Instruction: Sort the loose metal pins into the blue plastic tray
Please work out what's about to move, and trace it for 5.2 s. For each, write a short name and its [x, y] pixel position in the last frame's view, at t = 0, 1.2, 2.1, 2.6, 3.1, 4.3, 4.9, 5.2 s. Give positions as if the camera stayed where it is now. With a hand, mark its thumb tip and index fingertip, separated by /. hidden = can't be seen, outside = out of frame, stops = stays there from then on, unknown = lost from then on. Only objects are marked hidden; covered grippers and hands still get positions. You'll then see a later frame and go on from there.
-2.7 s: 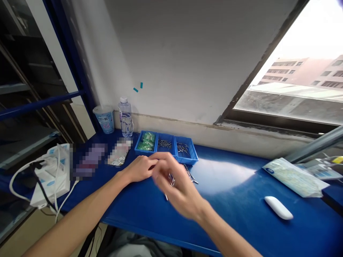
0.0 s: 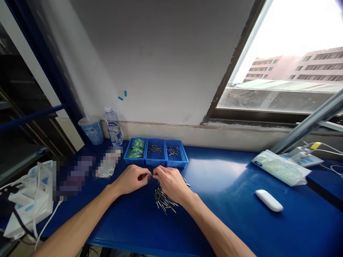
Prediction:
left hand: [149, 176]/[150, 181] [150, 176]/[151, 181] [151, 172]/[154, 167] [154, 174]/[154, 169] [152, 172]/[152, 172] [150, 176]/[153, 176] [150, 172]/[152, 173] [150, 174]/[153, 177]
right hand: [155, 175]/[155, 177] [156, 173]/[157, 178] [166, 159]/[165, 159] [164, 161]/[164, 162] [160, 165]/[160, 165] [156, 174]/[154, 174] [156, 172]/[155, 174] [156, 174]/[158, 180]

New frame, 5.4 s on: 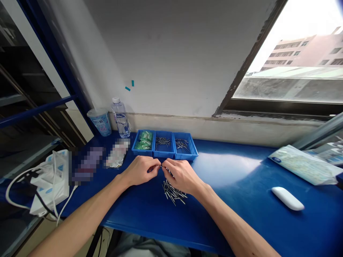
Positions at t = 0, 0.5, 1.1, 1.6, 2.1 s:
right hand: [164, 167]/[166, 173] [161, 166]/[162, 163] [163, 166]/[164, 169] [161, 167]/[162, 168] [160, 168]/[162, 167]

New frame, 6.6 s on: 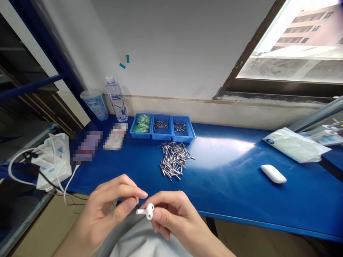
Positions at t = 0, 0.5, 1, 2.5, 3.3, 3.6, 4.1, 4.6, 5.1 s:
white wireless earbud: [148, 211] [148, 213] [147, 202] [147, 201] [148, 208] [148, 206] [145, 205] [147, 210] [148, 205]
left hand: [138, 195]/[148, 200] [145, 227]/[156, 204] [147, 216]/[151, 193] [148, 212]/[149, 193] [144, 202]/[150, 200] [145, 200]/[146, 203] [141, 199]/[145, 204] [143, 207]/[145, 208] [146, 207]/[145, 205]
right hand: [148, 210]/[139, 214] [149, 210]/[142, 216] [151, 198]/[143, 206] [148, 203]/[139, 204] [153, 208]/[143, 211] [153, 203]/[145, 217] [170, 230]/[154, 221] [160, 251]/[143, 226] [153, 244]/[138, 217]

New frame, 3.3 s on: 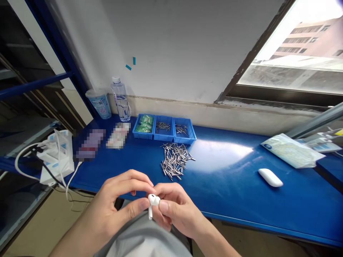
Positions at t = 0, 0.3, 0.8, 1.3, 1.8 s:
left hand: [149, 197]/[154, 196] [150, 195]/[150, 199] stops
right hand: [158, 203]/[147, 206] [158, 198]/[150, 212] [175, 223]/[158, 215] [165, 242]/[148, 220] [158, 235]/[144, 211]

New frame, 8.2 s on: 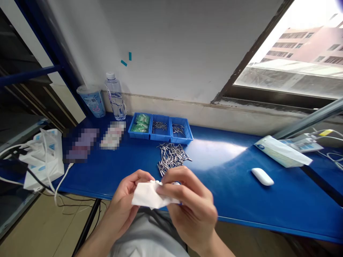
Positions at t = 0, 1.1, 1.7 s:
white tissue: [152, 195] [182, 191] [175, 197]
left hand: [156, 187]/[153, 183] [155, 186]/[155, 189] [154, 184]/[154, 186]
right hand: [168, 187]/[158, 196] [184, 187]/[193, 185] [187, 193]/[180, 196]

